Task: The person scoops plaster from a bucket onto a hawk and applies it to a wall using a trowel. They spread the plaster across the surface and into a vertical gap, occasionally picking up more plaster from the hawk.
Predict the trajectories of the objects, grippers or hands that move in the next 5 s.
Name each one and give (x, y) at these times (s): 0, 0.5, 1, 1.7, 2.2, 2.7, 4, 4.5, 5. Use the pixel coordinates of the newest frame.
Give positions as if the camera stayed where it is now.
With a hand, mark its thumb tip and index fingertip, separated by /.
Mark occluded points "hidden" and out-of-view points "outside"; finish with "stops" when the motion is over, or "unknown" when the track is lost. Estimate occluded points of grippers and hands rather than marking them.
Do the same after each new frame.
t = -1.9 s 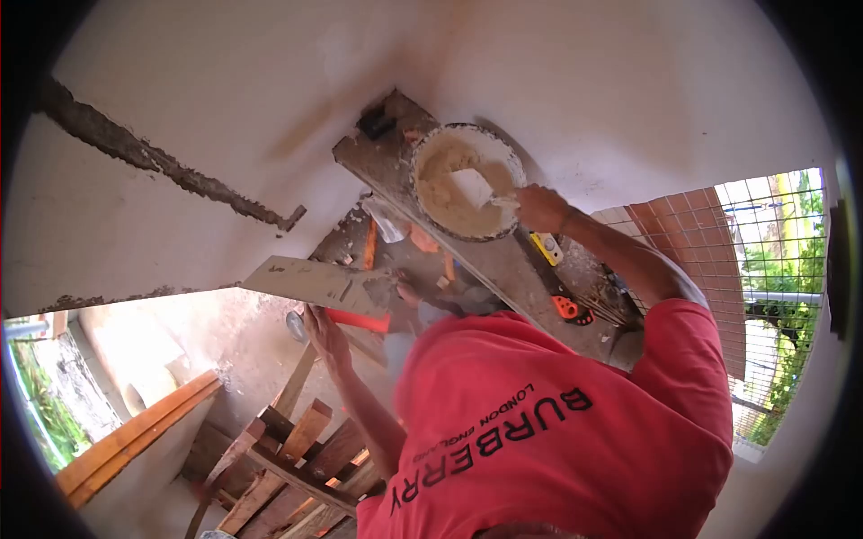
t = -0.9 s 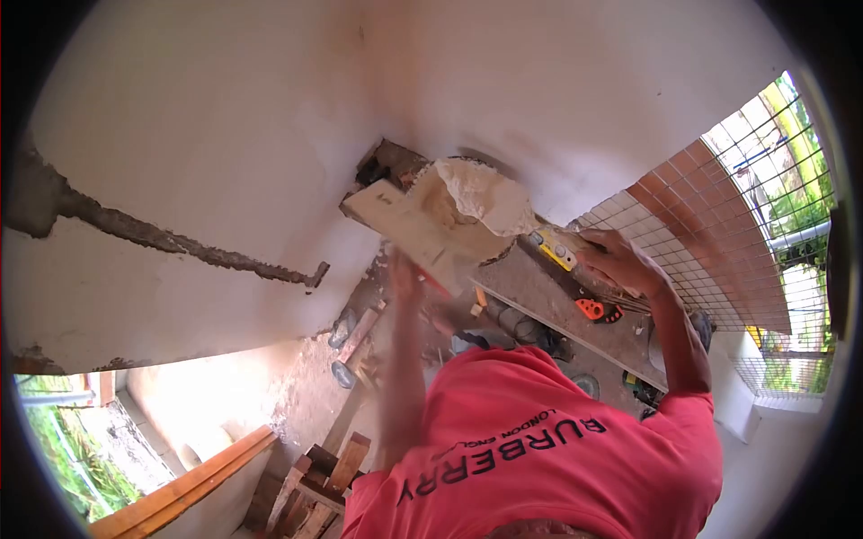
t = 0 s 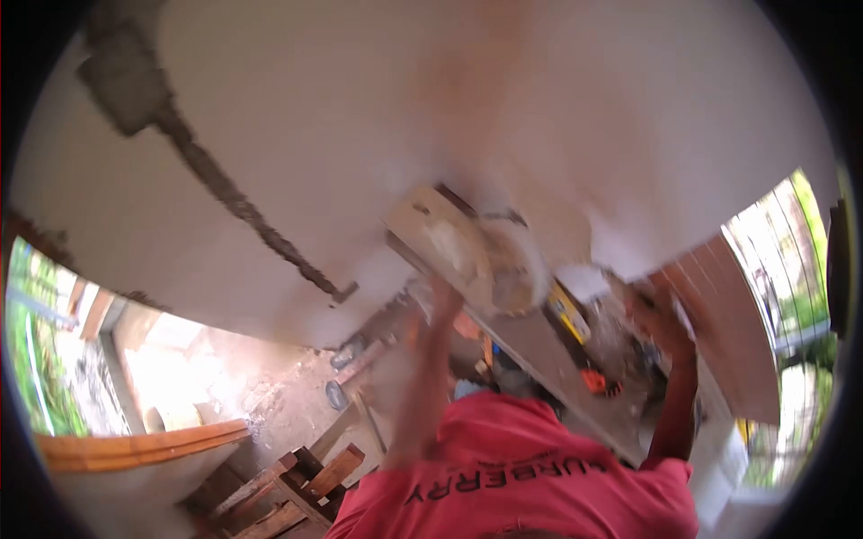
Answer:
large rectangular plastering trowel with red handle: (445, 245) (417, 295) (360, 345) (378, 357) (392, 312) (331, 339) (290, 305) (304, 306) (166, 262)
small scooping trowel with wooden handle: (591, 263) (535, 288) stops
left hand: (471, 272)/(463, 257) (425, 311)/(421, 296) (353, 355)/(358, 338) (268, 469)/(256, 461) (269, 471)/(263, 464) (262, 454)/(272, 453) (266, 459)/(270, 455) (258, 455)/(270, 454) (263, 460)/(269, 457)
right hand: (629, 299)/(630, 310) (495, 294)/(490, 284) (386, 352)/(364, 334) (402, 370)/(387, 365) (405, 331)/(393, 326) (332, 347)/(327, 342) (303, 313)/(286, 301) (304, 315)/(302, 312) (168, 283)/(173, 281)

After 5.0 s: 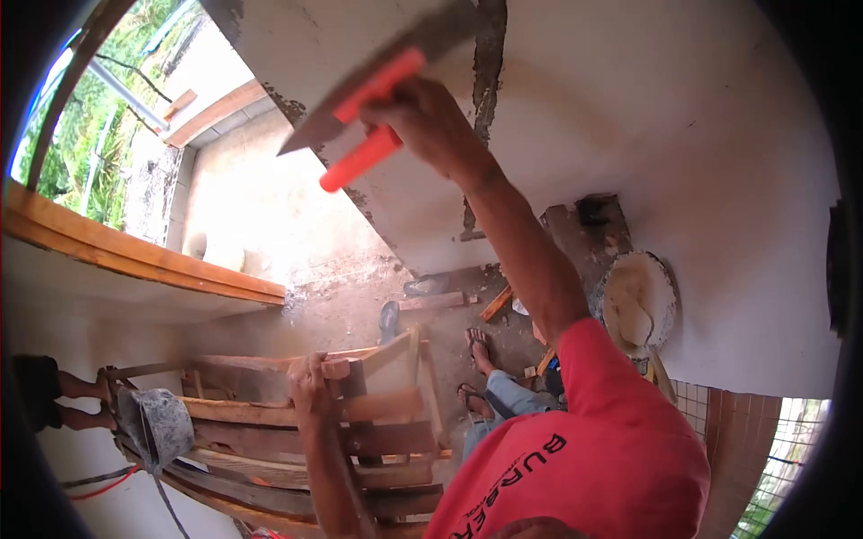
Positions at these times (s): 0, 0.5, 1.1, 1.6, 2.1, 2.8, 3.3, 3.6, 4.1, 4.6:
large rectangular plastering trowel with red handle: (380, 88) (437, 249) (412, 222) (423, 251) (405, 229) (321, 62) (445, 268) (429, 240) (430, 267) (406, 236)
right hand: (369, 111)/(371, 113) (437, 266)/(433, 246) (411, 225)/(405, 226) (422, 268)/(418, 254) (397, 234)/(394, 226) (361, 73)/(356, 49) (441, 271)/(440, 264) (425, 242)/(421, 244) (424, 272)/(425, 259) (401, 239)/(397, 237)

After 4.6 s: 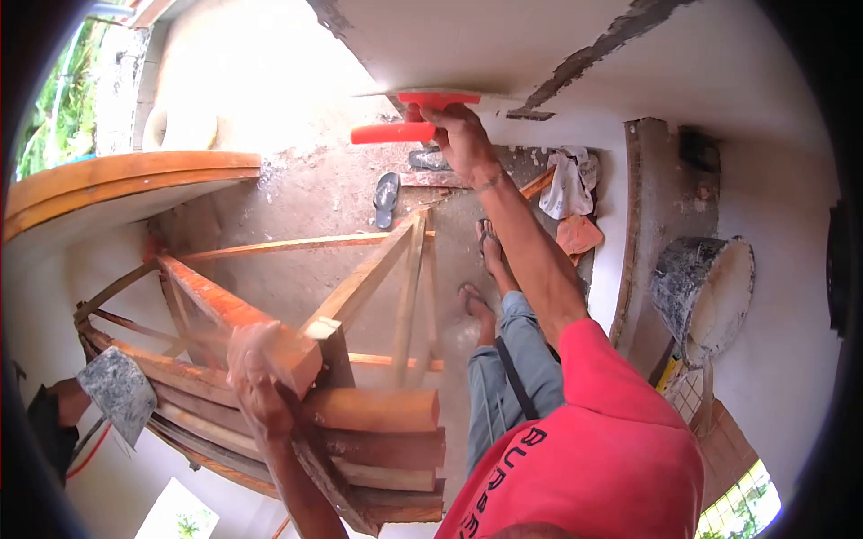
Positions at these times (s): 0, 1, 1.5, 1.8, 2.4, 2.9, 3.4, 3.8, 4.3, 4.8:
large rectangular plastering trowel with red handle: (436, 102) (496, 105) (555, 147) (497, 122) (493, 135) (419, 139) (497, 110) hidden (483, 157) (456, 120)
left hand: (253, 353)/(273, 331) (252, 354)/(278, 330) (261, 368)/(276, 334) (251, 356)/(279, 330) (249, 353)/(276, 329) (250, 352)/(277, 330) (249, 352)/(279, 330) (254, 374)/(276, 354) (261, 368)/(271, 343) (253, 353)/(271, 333)
right hand: (426, 106)/(418, 102) (487, 111)/(478, 104) (524, 173)/(522, 146) (495, 137)/(500, 127) (487, 149)/(491, 138) (431, 156)/(425, 144) (491, 114)/(487, 108) unknown

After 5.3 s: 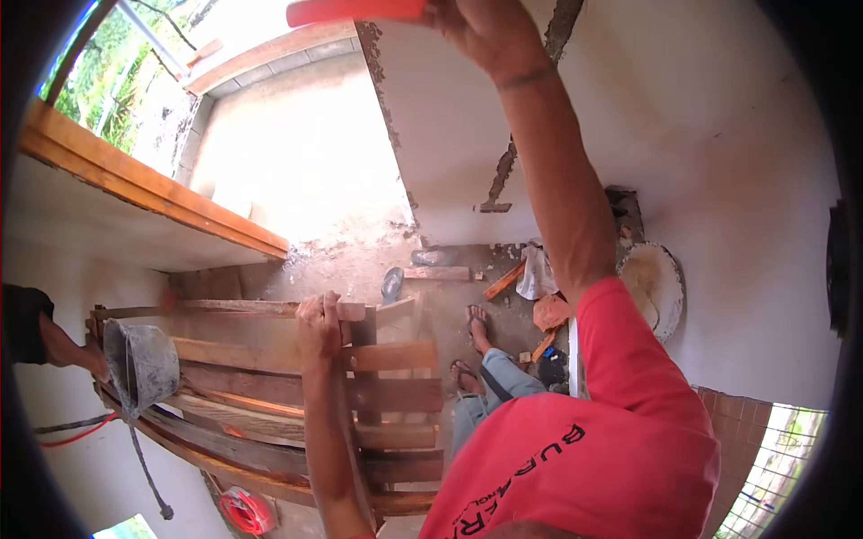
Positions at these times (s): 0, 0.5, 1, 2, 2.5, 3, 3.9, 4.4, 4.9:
large rectangular plastering trowel with red handle: (371, 7) (431, 224) (426, 186) (454, 227) (454, 181) outside (450, 36) (514, 83) (452, 96)
left hand: (329, 295)/(337, 299) (334, 288)/(339, 289) (331, 285)/(339, 288) (333, 286)/(339, 290) (333, 289)/(340, 292) (329, 296)/(336, 299) (349, 307)/(343, 294) (341, 292)/(345, 300) (350, 304)/(345, 298)
right hand: outside (426, 230)/(424, 220) (422, 191)/(419, 188) (448, 234)/(447, 227) (451, 183)/(446, 181) outside (445, 73)/(468, 66) (504, 98)/(515, 103) (451, 131)/(473, 120)

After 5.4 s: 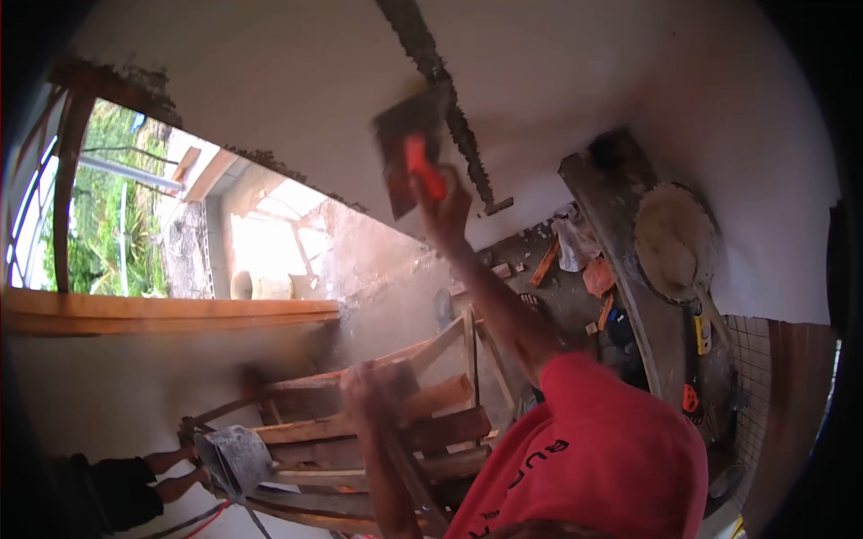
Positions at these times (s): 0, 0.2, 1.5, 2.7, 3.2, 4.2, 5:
large rectangular plastering trowel with red handle: (411, 151) (313, 122) (454, 231) (473, 247) (467, 226) (454, 254) (187, 27)
left hand: (380, 372)/(369, 364) (377, 371)/(368, 366) (358, 356)/(366, 355) (359, 363)/(370, 363) (359, 359)/(368, 358) (361, 375)/(365, 375) (363, 371)/(361, 367)
right hand: (409, 178)/(426, 170) (329, 164)/(345, 155) (448, 238)/(447, 236) (468, 248)/(464, 245) (468, 230)/(464, 229) (459, 259)/(453, 252) (201, 45)/outside

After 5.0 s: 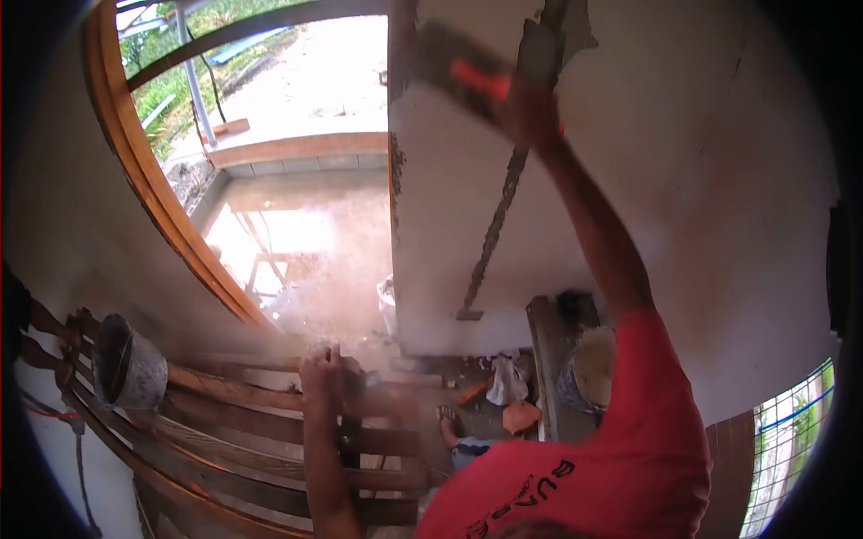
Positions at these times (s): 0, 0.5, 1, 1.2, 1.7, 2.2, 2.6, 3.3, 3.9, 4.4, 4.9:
large rectangular plastering trowel with red handle: (479, 78) (459, 200) (445, 191) (458, 56) (477, 193) (497, 196) (459, 160) (477, 200) (474, 140) (447, 234) (448, 336)
right hand: (480, 93)/(502, 84) (454, 205)/(465, 198) (450, 198)/(454, 189) (457, 60)/(481, 54) (483, 197)/(489, 192) (499, 189)/(506, 181) (458, 164)/(469, 159) (477, 203)/(485, 195) (480, 150)/(496, 141) (446, 243)/(450, 233) (445, 337)/(442, 331)

